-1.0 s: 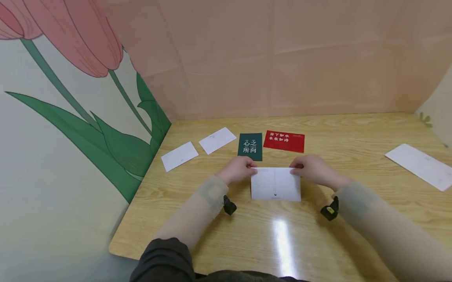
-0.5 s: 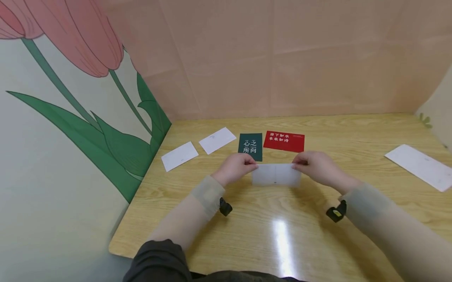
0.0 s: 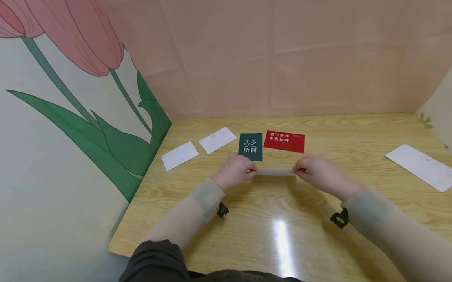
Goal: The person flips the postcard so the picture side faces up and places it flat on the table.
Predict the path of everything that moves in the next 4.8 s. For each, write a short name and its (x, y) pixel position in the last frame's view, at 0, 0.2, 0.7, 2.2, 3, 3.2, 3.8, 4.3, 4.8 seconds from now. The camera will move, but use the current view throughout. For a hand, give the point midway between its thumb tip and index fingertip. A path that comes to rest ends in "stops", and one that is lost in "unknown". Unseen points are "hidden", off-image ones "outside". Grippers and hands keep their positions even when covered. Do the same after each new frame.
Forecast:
white postcard with green stripe: (275, 172) (275, 175) (275, 179) (275, 186) (278, 183) (285, 182) (311, 177) (321, 173) (332, 165)
left hand: (266, 174) (266, 179) (266, 189) (270, 200) (269, 193) (260, 177) (231, 152) (230, 150) (232, 156)
right hand: (303, 175) (303, 181) (304, 192) (300, 202) (281, 202) (288, 200) (311, 194) (321, 190) (330, 179)

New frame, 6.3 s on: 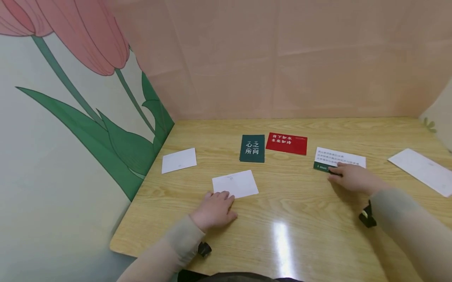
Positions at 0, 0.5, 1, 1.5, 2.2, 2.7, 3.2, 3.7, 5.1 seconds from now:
white postcard with green stripe: (340, 161) (342, 156) (342, 152) stops
red postcard with four lines of text: (235, 185) (260, 191) (274, 195) (276, 196) stops
left hand: (244, 205) (265, 211) (278, 216) (280, 218) (283, 217) (282, 212) (275, 194) (270, 191) (270, 191)
right hand: (336, 174) (342, 167) (342, 162) (334, 162) (303, 190) (300, 194) stops

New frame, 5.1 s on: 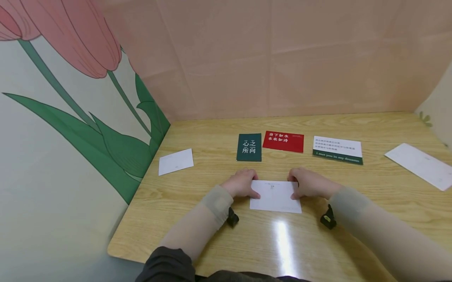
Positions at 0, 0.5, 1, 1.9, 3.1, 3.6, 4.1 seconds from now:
red postcard with four lines of text: (275, 196) (275, 196) (275, 194) (273, 176) (271, 186) stops
left hand: (268, 190) (267, 188) (265, 183) (264, 173) (262, 198) (262, 202) (266, 198)
right hand: (297, 191) (297, 189) (298, 184) (300, 173) (299, 200) stops

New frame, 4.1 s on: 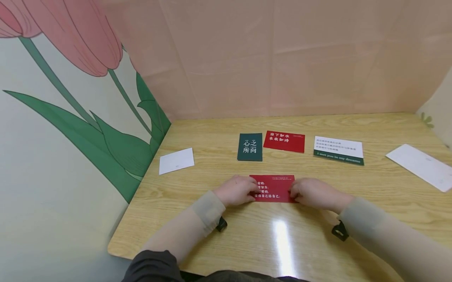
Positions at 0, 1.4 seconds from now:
red postcard with four lines of text: (273, 188) (252, 186)
left hand: (267, 198) (254, 203)
right hand: (301, 201) (358, 164)

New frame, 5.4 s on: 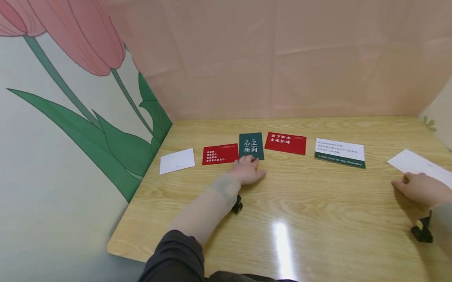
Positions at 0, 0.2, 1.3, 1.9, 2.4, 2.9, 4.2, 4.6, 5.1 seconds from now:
white postcard with blue border: hidden hidden (404, 196) (326, 188) (283, 185) (273, 193) (273, 192) (274, 191) (275, 176)
left hand: (271, 166) (274, 164) (275, 177) (281, 182) (275, 182) (269, 189) (267, 187) (264, 182) (267, 172)

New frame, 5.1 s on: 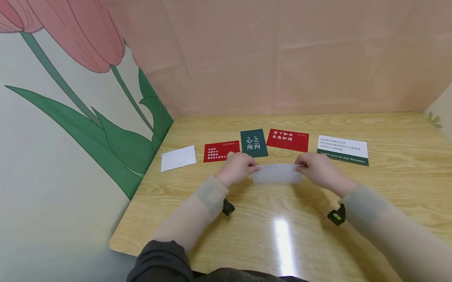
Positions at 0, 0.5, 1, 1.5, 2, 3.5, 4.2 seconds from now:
white postcard with blue border: (277, 174) (278, 174) (276, 179) (276, 183) (275, 184) (286, 189) (312, 190)
left hand: (268, 170) (268, 178) (269, 188) (269, 195) (269, 196) (225, 165) (195, 165)
right hand: (303, 170) (305, 179) (304, 190) (302, 196) (301, 197) (303, 198) (328, 200)

